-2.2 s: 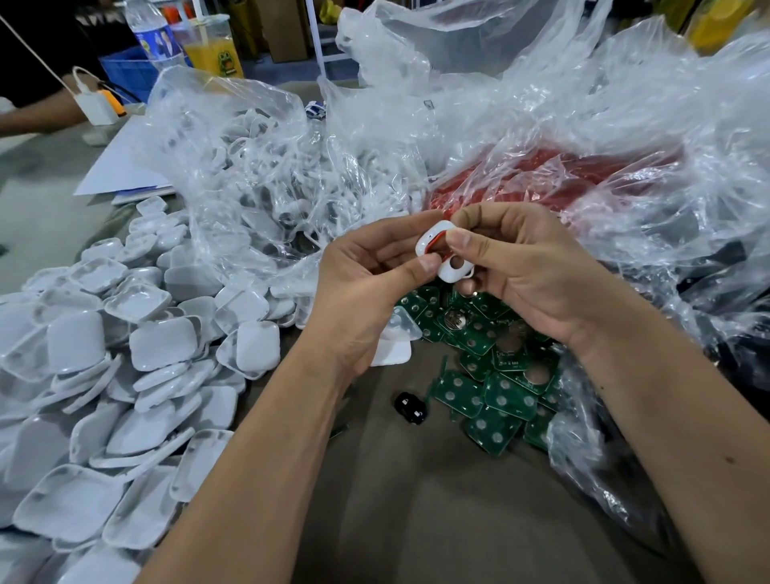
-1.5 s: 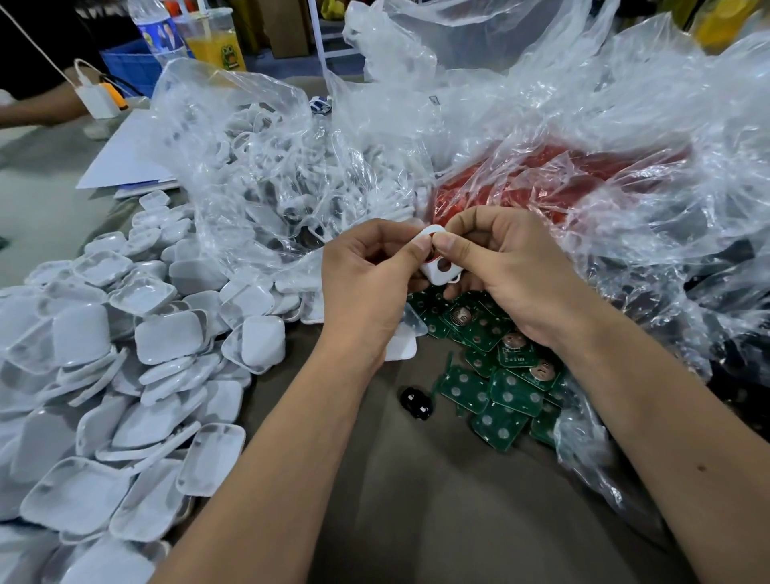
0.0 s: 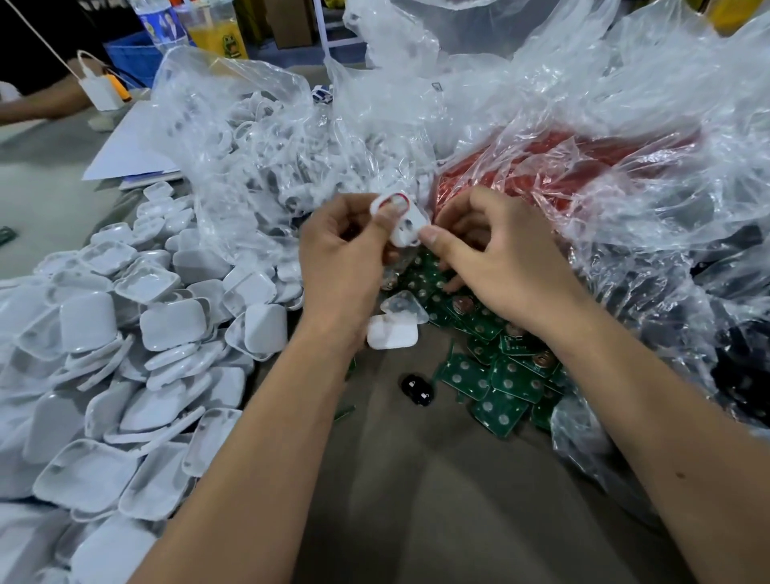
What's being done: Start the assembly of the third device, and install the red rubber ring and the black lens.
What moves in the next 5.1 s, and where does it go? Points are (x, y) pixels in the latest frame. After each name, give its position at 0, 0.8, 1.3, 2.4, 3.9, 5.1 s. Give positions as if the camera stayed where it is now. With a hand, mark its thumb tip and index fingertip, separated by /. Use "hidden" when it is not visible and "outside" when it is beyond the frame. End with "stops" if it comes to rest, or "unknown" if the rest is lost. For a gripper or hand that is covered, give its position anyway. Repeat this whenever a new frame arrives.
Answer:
white plastic device housing: (401, 219) (370, 240) (409, 249) (422, 237) (420, 209) (288, 162)
red rubber ring: (393, 204) (372, 224) (412, 234) (434, 234) hidden hidden
black oval lens: (417, 389) (437, 277) (448, 211) (434, 233) hidden hidden
left hand: (393, 209)/(393, 211) (364, 175)/(384, 226) (394, 204)/(425, 233) (421, 222)/(437, 212) (416, 203)/(426, 206) (272, 161)/(297, 144)
right hand: (422, 237)/(437, 234) (414, 294)/(408, 270) (459, 213)/(460, 207) (448, 213)/(441, 214) (428, 224)/(436, 163) (409, 300)/(406, 293)

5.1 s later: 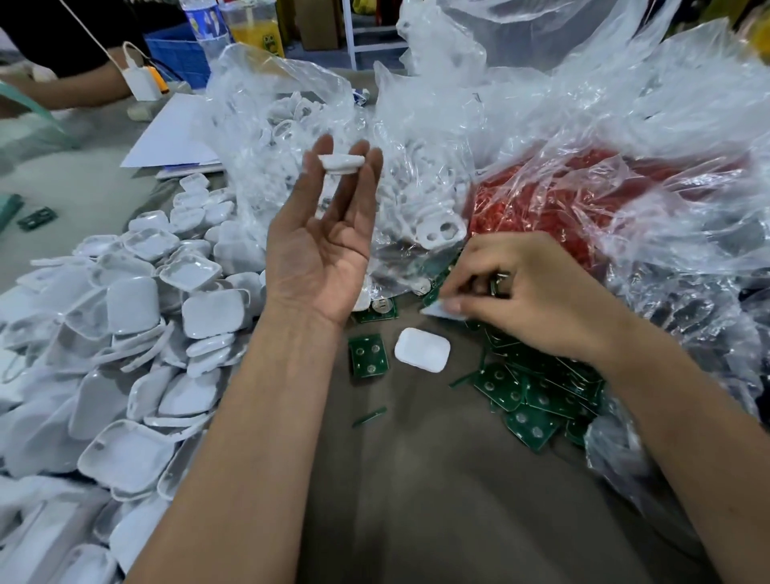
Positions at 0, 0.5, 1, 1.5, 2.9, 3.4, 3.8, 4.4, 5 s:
white plastic device housing: (340, 163) (318, 157) (329, 156) (431, 193) (447, 208) (439, 219) (457, 209) (592, 172) (590, 168)
black oval lens: hidden hidden hidden (440, 199) (459, 208) (451, 219) (470, 208) (605, 174) (601, 171)
transparent cover plate: (444, 309) (355, 330) stops
transparent cover plate: hidden hidden hidden hidden (543, 142) (499, 209) hidden hidden hidden
left hand: (327, 161)/(350, 145) (304, 155)/(325, 136) (317, 159)/(334, 134) (427, 198)/(437, 172) (458, 238)/(444, 189) (450, 244)/(435, 200) (465, 231)/(450, 190) (611, 184)/(605, 148) (604, 185)/(602, 151)
right hand: (445, 306)/(443, 298) (398, 322)/(381, 293) (400, 321)/(381, 320) (496, 106)/(481, 113) (521, 153)/(532, 146) (513, 216)/(507, 212) (532, 244)/(552, 241) (650, 106)/(647, 99) (619, 114)/(631, 114)

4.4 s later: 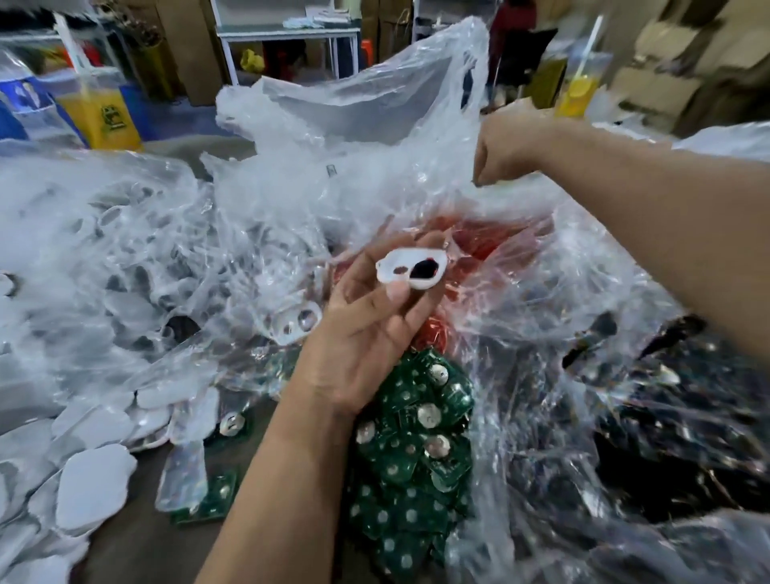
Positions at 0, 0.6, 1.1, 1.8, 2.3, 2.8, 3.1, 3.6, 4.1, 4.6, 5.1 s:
white plastic device housing: (411, 267) (410, 263) (379, 255) (288, 334) (309, 349) (312, 349) (314, 346) (316, 349) (321, 364) (321, 358) (327, 347)
red rubber ring: hidden (421, 265) (367, 299) (293, 345) (312, 362) (315, 364) (318, 359) (319, 365) (322, 379) (322, 373) (331, 361)
black oval lens: (423, 269) (421, 265) (393, 256) (293, 345) (309, 363) (313, 363) (317, 358) (319, 364) (321, 378) (322, 372) (329, 360)
small white button: hidden hidden (468, 90) (333, 304) (317, 328) (312, 332) (309, 332) hidden hidden hidden hidden
left hand: (425, 284)/(423, 240) (420, 283)/(422, 241) (396, 281)/(385, 236) (265, 339)/(314, 308) (291, 354)/(331, 325) (296, 358)/(335, 329) (295, 358)/(335, 324) (298, 365)/(340, 329) (302, 368)/(345, 346) (301, 363)/(343, 338) (305, 356)/(342, 329)
right hand: (481, 175)/(479, 168) (461, 180)/(473, 178) (465, 93)/(467, 99) (337, 312)/(336, 298) (319, 331)/(320, 317) (315, 325)/(315, 321) (312, 325)/(309, 321) (304, 334)/(333, 322) (311, 355)/(334, 327) (314, 349)/(329, 322) (315, 329)/(329, 308)

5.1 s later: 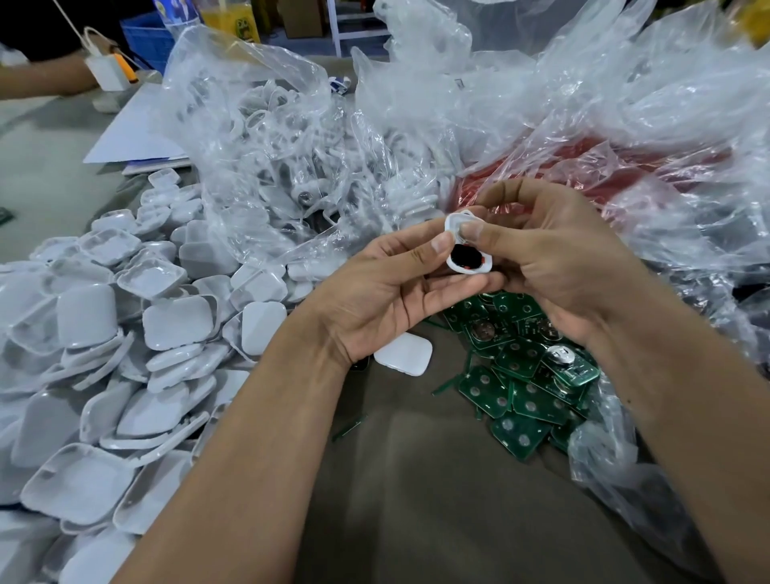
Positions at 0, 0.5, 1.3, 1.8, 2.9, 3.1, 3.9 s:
left hand: (451, 245)/(484, 229) (448, 248)/(486, 223) (459, 242)/(473, 220) (466, 257)/(475, 232) (458, 259)/(459, 225) (457, 264)/(465, 229) (495, 287)/(469, 224)
right hand: (457, 226)/(472, 207) (462, 227)/(465, 197) (464, 220)/(490, 201) (461, 228)/(473, 212) (478, 210)/(471, 229) (461, 233)/(467, 234) (461, 240)/(475, 236)

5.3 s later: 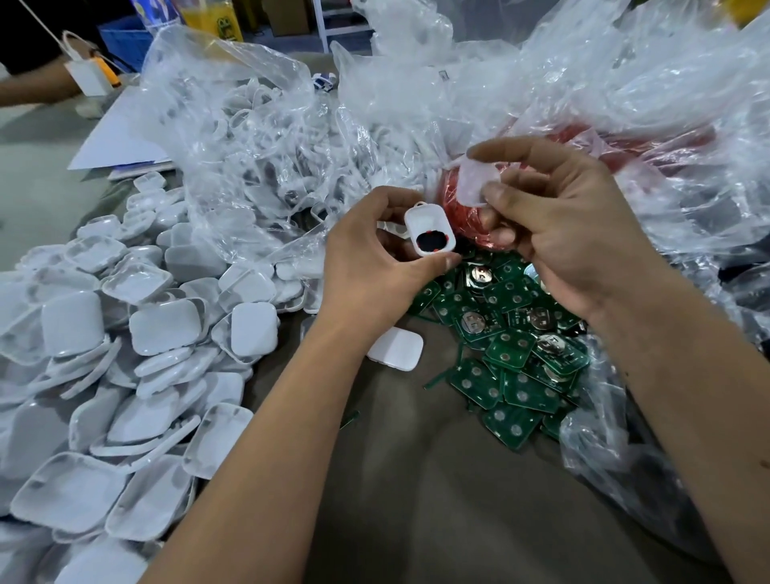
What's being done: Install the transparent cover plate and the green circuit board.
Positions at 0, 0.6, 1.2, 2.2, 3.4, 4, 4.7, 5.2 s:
white plastic device housing: (430, 230) (441, 240) (446, 249) (449, 249) (443, 240) (441, 233) (437, 224) (460, 214)
black oval lens: (432, 241) (444, 248) (444, 260) (444, 260) (439, 251) (443, 244) (440, 237) (467, 230)
transparent cover plate: (476, 183) (444, 238) (446, 248) (449, 247) (443, 239) (441, 232) (437, 224) (460, 213)
left hand: (455, 258)/(423, 205) (465, 271)/(444, 201) (456, 288)/(447, 216) (461, 285)/(455, 208) (463, 276)/(439, 209) (465, 264)/(437, 215) (464, 263)/(432, 199) (455, 239)/(447, 184)
right hand: (481, 197)/(477, 158) (445, 227)/(449, 209) (445, 243)/(447, 222) (438, 259)/(450, 228) (440, 245)/(451, 220) (468, 208)/(460, 202) (459, 199)/(455, 217) (458, 216)/(456, 232)

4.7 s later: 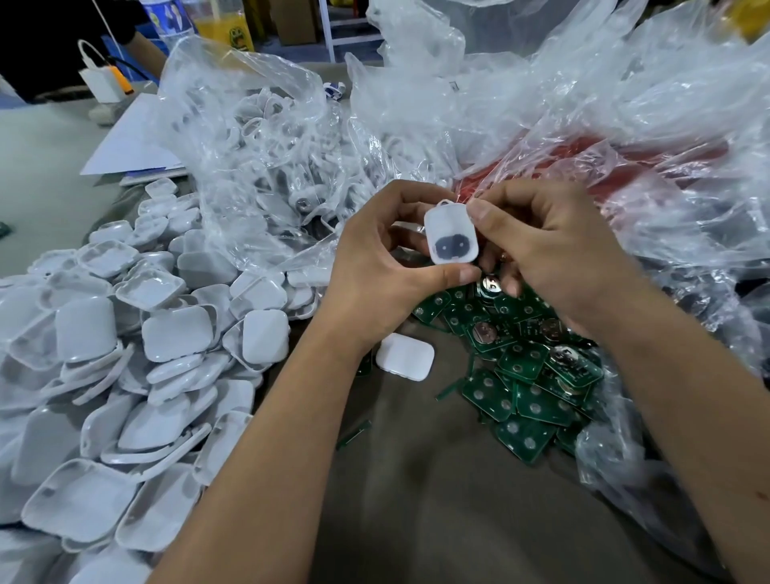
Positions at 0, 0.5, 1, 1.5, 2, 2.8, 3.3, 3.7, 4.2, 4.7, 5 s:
white plastic device housing: (450, 234) (473, 225) (471, 231) (426, 198) (433, 201) (430, 206) (431, 205) (436, 207) (433, 208) (440, 208) (449, 230)
black oval lens: (452, 247) (480, 240) (461, 223) (440, 206) (447, 209) hidden hidden hidden (447, 211) (454, 213) (462, 232)
transparent cover plate: (450, 234) (473, 223) (471, 230) (426, 198) (433, 200) (427, 203) (427, 203) (433, 206) (433, 207) (441, 208) (450, 229)
left hand: (477, 273)/(446, 209) (469, 249)/(460, 194) (473, 257)/(475, 207) (428, 220)/(430, 168) (437, 225)/(437, 170) (437, 226)/(439, 178) (435, 224)/(440, 178) (441, 230)/(439, 182) (441, 235)/(434, 178) (441, 233)/(437, 178) (387, 222)/(389, 225)
right hand: (472, 209)/(467, 228) (472, 227)/(469, 242) (479, 230)/(481, 231) (471, 199)/(451, 193) (473, 198)/(457, 202) (466, 204)/(443, 206) (459, 208)/(445, 206) (474, 203)/(461, 212) (467, 200)/(463, 191) (450, 231)/(472, 154) (466, 253)/(469, 188)

